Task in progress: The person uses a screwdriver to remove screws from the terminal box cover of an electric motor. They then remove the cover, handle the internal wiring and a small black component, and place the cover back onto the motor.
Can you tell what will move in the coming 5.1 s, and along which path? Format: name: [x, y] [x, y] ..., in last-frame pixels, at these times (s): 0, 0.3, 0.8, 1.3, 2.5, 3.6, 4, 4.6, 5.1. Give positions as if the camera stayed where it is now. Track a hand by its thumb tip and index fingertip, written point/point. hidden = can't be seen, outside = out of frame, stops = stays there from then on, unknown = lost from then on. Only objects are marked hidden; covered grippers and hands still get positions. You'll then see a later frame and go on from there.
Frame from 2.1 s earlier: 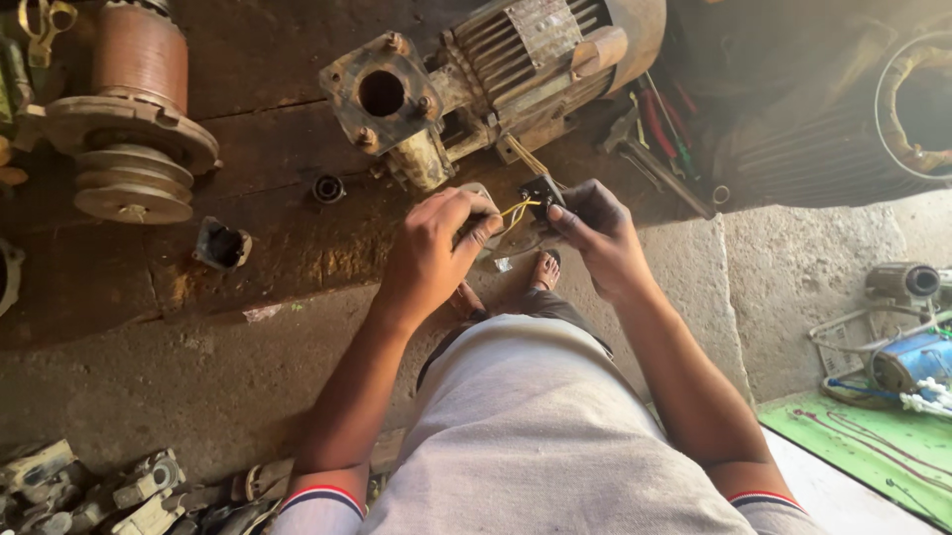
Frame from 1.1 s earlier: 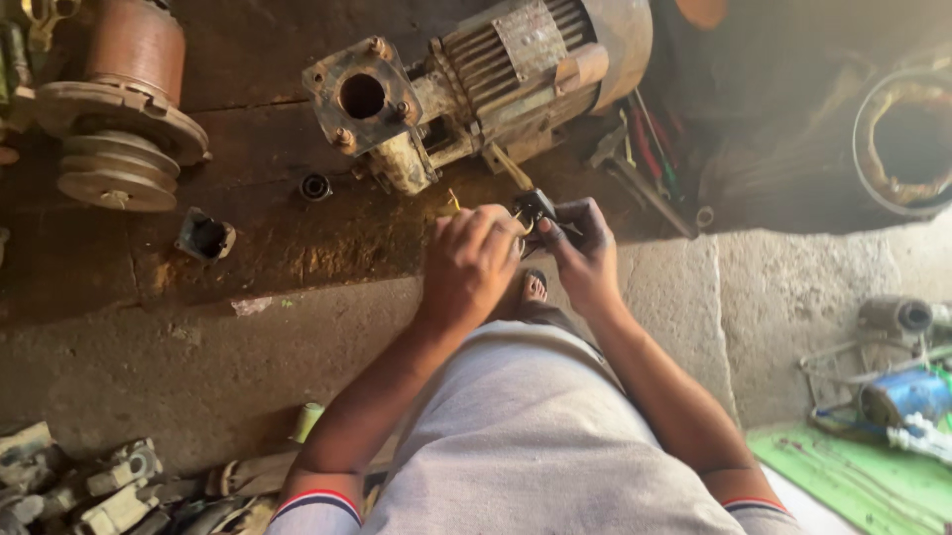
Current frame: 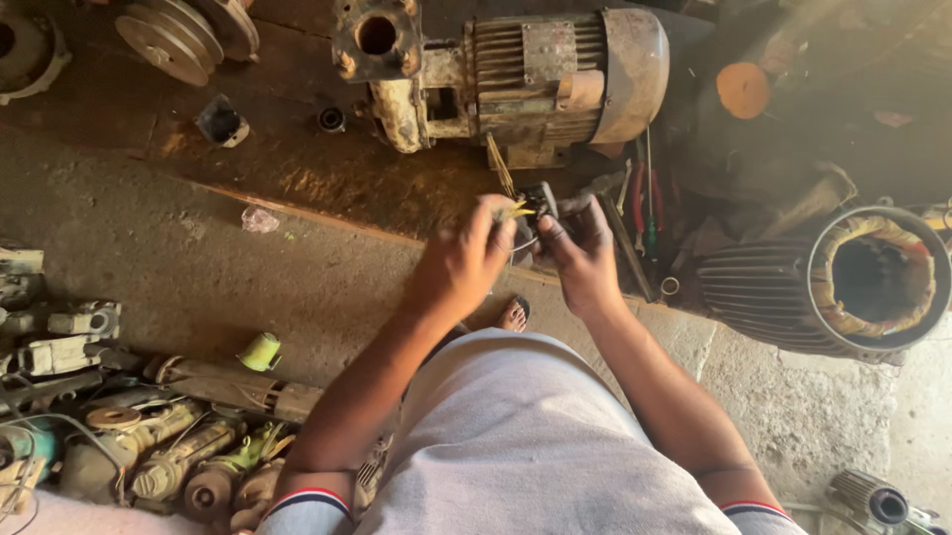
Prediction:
black terminal block with yellow wires: [537, 207] [528, 210] [516, 227] [503, 235] [407, 254] [294, 214] [291, 210] [340, 186] [501, 191]
left hand: [512, 220]/[508, 202] [503, 216]/[509, 203] [523, 184]/[501, 155] [496, 235]/[492, 215] [395, 256]/[398, 243] [277, 217]/[292, 211] [277, 213]/[295, 208] [329, 192]/[338, 179] [490, 190]/[504, 174]
right hand: [542, 221]/[554, 215] [528, 222]/[536, 212] [518, 249]/[522, 233] [519, 246]/[543, 213] [430, 247]/[428, 220] [349, 131]/[355, 116] [365, 124]/[377, 113] [432, 173]/[428, 169] [529, 231]/[537, 218]

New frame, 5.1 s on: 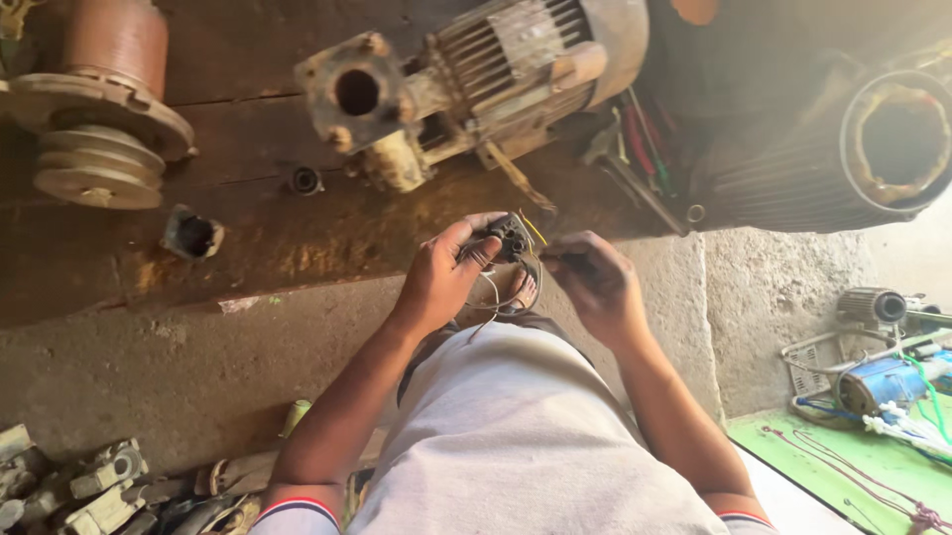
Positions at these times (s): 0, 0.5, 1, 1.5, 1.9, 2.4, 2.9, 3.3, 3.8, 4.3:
black terminal block with yellow wires: [509, 238] [578, 240] [595, 253] [599, 258] [591, 257] [594, 258] [608, 262] [610, 265] [609, 263] [562, 224]
left hand: [499, 243]/[503, 218] [573, 252]/[569, 223] [581, 261]/[577, 233] [588, 267]/[590, 243] [580, 265]/[580, 240] [586, 267]/[580, 240] [599, 270]/[590, 246] [608, 274]/[596, 247] [599, 271]/[592, 246] [558, 237]/[554, 210]
right hand: [550, 265]/[553, 249] [595, 254]/[599, 234] [623, 260]/[628, 232] [611, 264]/[620, 247] [704, 215]/[694, 205] [647, 282]/[641, 262] [633, 289]/[632, 274] [636, 285]/[632, 273] [631, 277]/[635, 248] [570, 235]/[574, 211]

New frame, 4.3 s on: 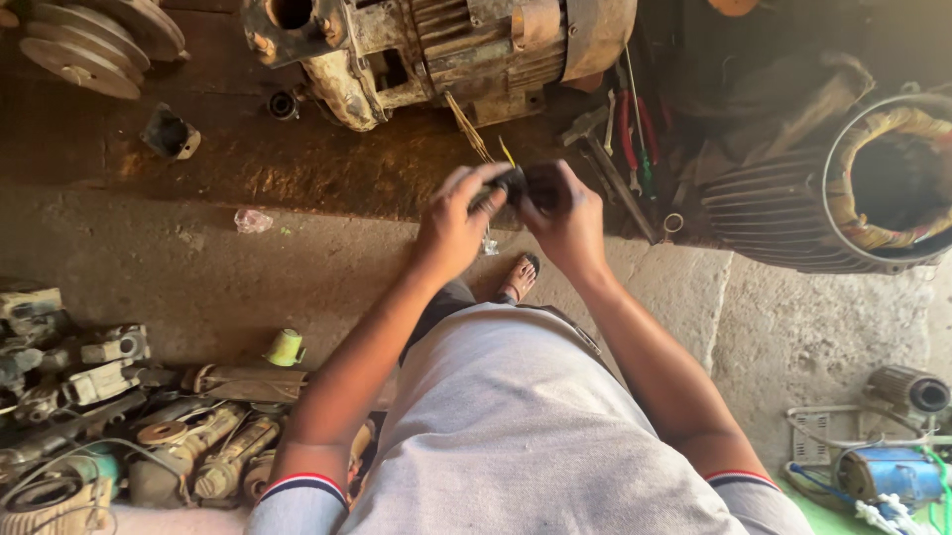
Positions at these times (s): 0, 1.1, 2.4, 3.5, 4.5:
black terminal block with yellow wires: [512, 184] [506, 146] [492, 120] [492, 113] [493, 121]
left hand: [503, 196]/[505, 168] [488, 160]/[497, 166] [485, 134]/[486, 137] [483, 118]/[490, 123] [479, 125]/[481, 124]
right hand: [520, 199]/[528, 175] [517, 154]/[521, 133] [505, 126]/[508, 115] [501, 122]/[507, 109] [509, 138]/[520, 120]

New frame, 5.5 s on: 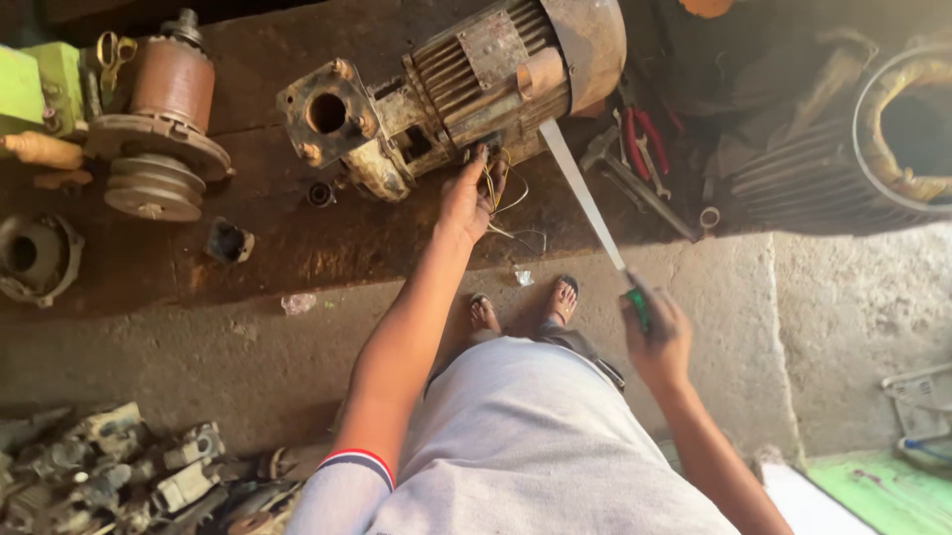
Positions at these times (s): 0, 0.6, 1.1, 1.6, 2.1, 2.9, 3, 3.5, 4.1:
black terminal block with yellow wires: [485, 153] [499, 144] [500, 143] [501, 141] stops
long green-handled screwdriver: [599, 230] [548, 246] [550, 243] [552, 243] [554, 235] stops
right hand: [624, 297]/[630, 268] [569, 311]/[570, 287] [569, 305]/[572, 279] [573, 304]/[574, 278] [580, 297]/[583, 274] [575, 289]/[587, 267] [587, 290]/[590, 267] [582, 302]/[578, 265] [576, 300]/[575, 267]

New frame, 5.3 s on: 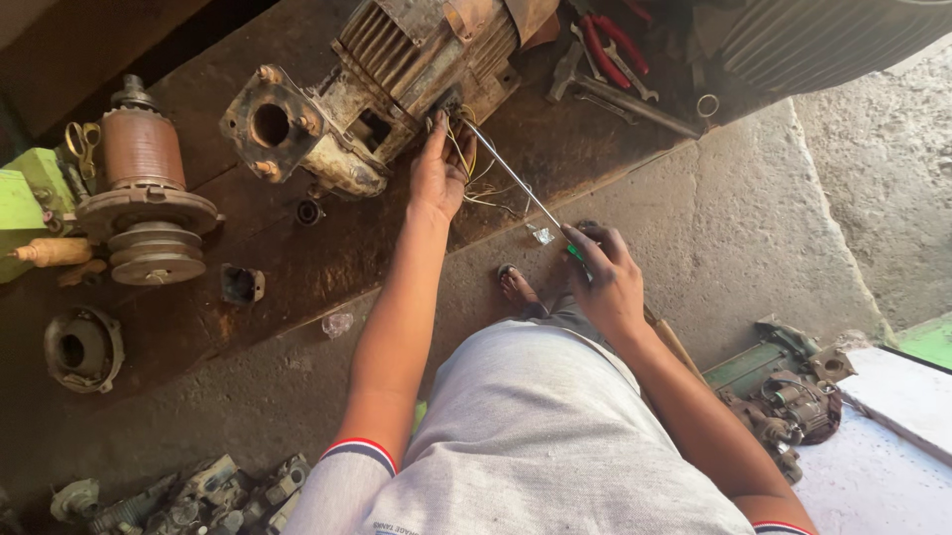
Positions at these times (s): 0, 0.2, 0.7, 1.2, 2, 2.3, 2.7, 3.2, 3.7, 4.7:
left hand: [440, 122]/[448, 114] [439, 120]/[451, 115] [440, 122]/[453, 117] [440, 123]/[453, 118] [518, 201]/[482, 168] [531, 212]/[497, 175] [503, 172]/[498, 159] [479, 156]/[477, 144] [476, 158]/[474, 139] [475, 132]/[475, 130]
right hand: [568, 258]/[565, 227] [569, 256]/[561, 223] [572, 242]/[564, 216] [564, 246]/[568, 225] [564, 245]/[560, 214] [569, 232]/[556, 213] [569, 241]/[561, 214] [564, 237]/[555, 225] [568, 249]/[555, 217] [572, 257]/[562, 220]

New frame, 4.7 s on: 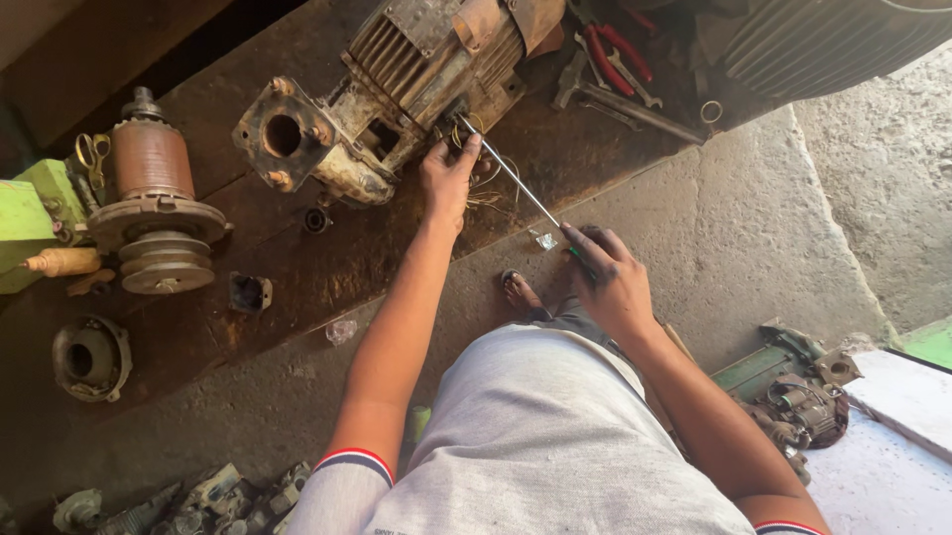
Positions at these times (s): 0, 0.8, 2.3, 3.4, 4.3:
long green-handled screwdriver: [531, 196] [525, 197] [643, 39] [646, 47] [646, 47]
left hand: [476, 137]/[475, 135] [474, 143]/[473, 141] [487, 193]/[482, 199] [489, 218]/[498, 215] [476, 188]/[468, 187]
right hand: [574, 262]/[564, 226] [562, 250]/[558, 222] [668, 108]/[663, 60] [572, 167]/[567, 148] [657, 199]/[649, 184]

